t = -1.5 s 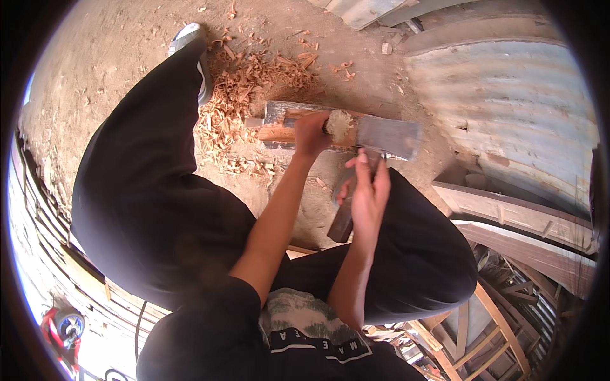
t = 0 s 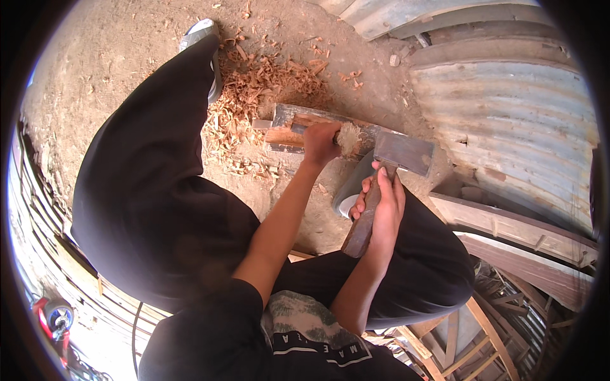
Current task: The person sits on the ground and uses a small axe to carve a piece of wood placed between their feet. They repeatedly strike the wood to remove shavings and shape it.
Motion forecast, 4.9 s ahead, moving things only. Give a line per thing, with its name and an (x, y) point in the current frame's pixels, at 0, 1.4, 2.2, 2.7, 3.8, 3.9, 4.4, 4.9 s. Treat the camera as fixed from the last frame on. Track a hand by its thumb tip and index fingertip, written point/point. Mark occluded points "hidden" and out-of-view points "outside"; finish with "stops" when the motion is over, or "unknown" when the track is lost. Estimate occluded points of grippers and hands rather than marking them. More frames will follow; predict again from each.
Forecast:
small axe with wooden handle: (384, 178) (349, 173) (338, 152) (350, 162) (400, 183) (395, 189) (395, 188) (338, 162)
chisel with frayed wooden handle: (341, 138) (326, 140) (321, 124) (327, 130) (328, 137) (327, 138) (329, 140) (297, 121)
left hand: (339, 140)/(338, 134) (335, 140)/(331, 136) (331, 139)/(329, 134) (335, 139)/(335, 127) (338, 138)/(335, 131) (336, 138)/(334, 130) (339, 138)/(335, 134) (306, 114)/(299, 108)
right hand: (386, 169)/(375, 164) (338, 170)/(340, 172) (325, 153)/(335, 151) (336, 160)/(343, 157) (394, 175)/(391, 163) (380, 179)/(383, 166) (380, 175)/(386, 163) (332, 156)/(327, 158)

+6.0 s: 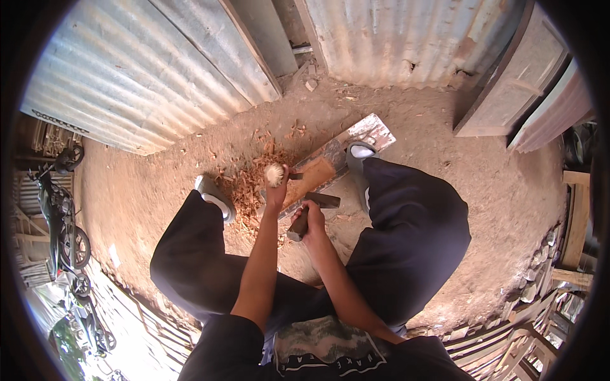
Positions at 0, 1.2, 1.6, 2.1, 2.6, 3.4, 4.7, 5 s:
chisel with frayed wooden handle: (281, 174) (286, 181) (292, 183) (301, 188) (298, 185) (300, 192) (294, 164) (294, 169)
left hand: (289, 167)/(290, 170) (302, 175)/(300, 176) (306, 177)/(306, 172) (311, 183)/(312, 178) (305, 189)/(308, 178) (307, 199)/(307, 191) (300, 163)/(298, 160) (298, 166)/(291, 158)

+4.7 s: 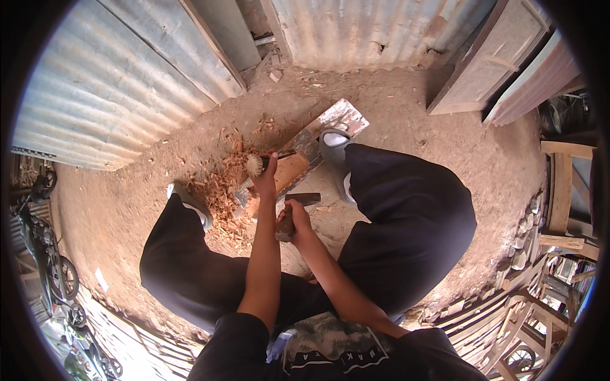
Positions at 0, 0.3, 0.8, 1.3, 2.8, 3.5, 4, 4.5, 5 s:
chisel with frayed wooden handle: (267, 160) (267, 165) (262, 168) (261, 168) (263, 172) (244, 197) (217, 223) (236, 215) (254, 197)
left hand: (273, 158)/(271, 155) (271, 161)/(263, 153) (272, 165)/(268, 158) (267, 165)/(264, 162) (270, 167)/(267, 164) (254, 193)/(251, 190) (225, 218)/(224, 216) (243, 211)/(242, 210) (265, 195)/(258, 187)

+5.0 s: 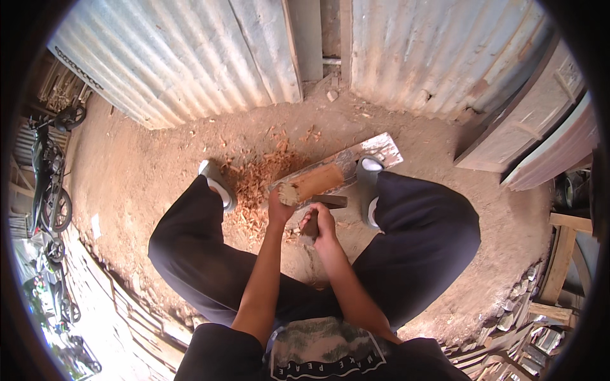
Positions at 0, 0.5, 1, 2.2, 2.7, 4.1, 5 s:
small axe with wooden handle: (318, 209) (461, 175) (483, 166) (477, 173) (443, 146) (437, 157) (402, 164)
chisel with frayed wooden handle: (287, 194) (322, 181) (316, 187) (351, 189) (368, 172) (358, 190) (345, 183)
hollowed wooden block: (316, 182) (315, 182) (309, 186) (304, 189) stops
left hand: (298, 196)/(293, 187) (346, 194)/(339, 155) (334, 202)/(336, 162) (368, 196)/(360, 189) (397, 170)/(390, 172) (376, 201)/(373, 195) (361, 184)/(359, 175)
right hand: (312, 203)/(312, 207) (471, 167)/(442, 153) (500, 159)/(469, 139) (463, 179)/(464, 169) (434, 176)/(439, 163) (431, 178)/(434, 173) (396, 165)/(395, 168)

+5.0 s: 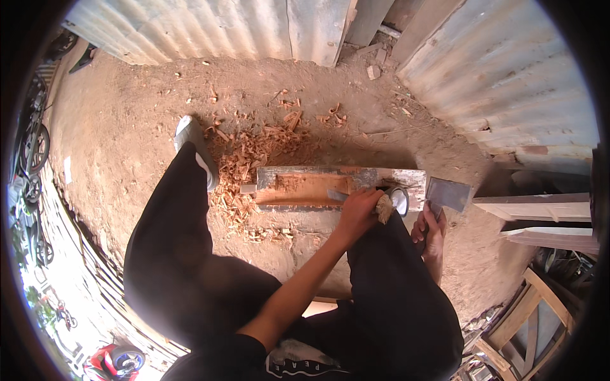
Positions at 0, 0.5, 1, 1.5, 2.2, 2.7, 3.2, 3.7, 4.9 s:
small axe with wooden handle: (437, 208) (421, 208) (429, 220) (415, 220) (395, 212) (393, 210) (401, 209) (413, 204) (394, 201)
chisel with frayed wooden handle: (362, 202) (366, 195) (363, 190) (360, 190) (355, 187) (351, 186) stops
left hand: (381, 209)/(383, 199) (379, 204)/(387, 190) (373, 196)/(383, 184) (376, 198)/(378, 184) (374, 195)/(375, 186) (369, 194)/(368, 185) stops
right hand: (430, 206)/(427, 206) (399, 205)/(404, 201) (427, 214)/(413, 229) (406, 214)/(397, 219) (387, 207)/(387, 203) (381, 205)/(383, 199) (386, 202)/(386, 201) (396, 194)/(391, 200) (386, 192)/(387, 205)

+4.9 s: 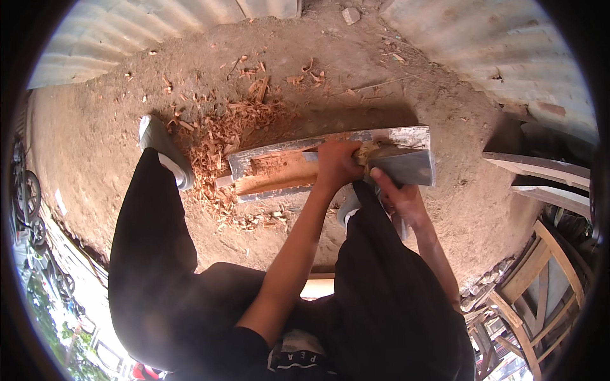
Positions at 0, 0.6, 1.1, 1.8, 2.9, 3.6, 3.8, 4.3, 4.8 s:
small axe with wooden handle: (396, 176) (398, 180) (404, 180) (408, 183) (414, 186) (397, 182) (405, 183) (412, 178) (403, 180)
right hand: (384, 167)/(387, 181) (381, 172)/(382, 173) (386, 168)/(386, 183) (392, 170)/(393, 187) (408, 171)/(401, 193) (387, 174)/(384, 181) (385, 176)/(383, 173) (391, 168)/(393, 184) (390, 168)/(390, 183)

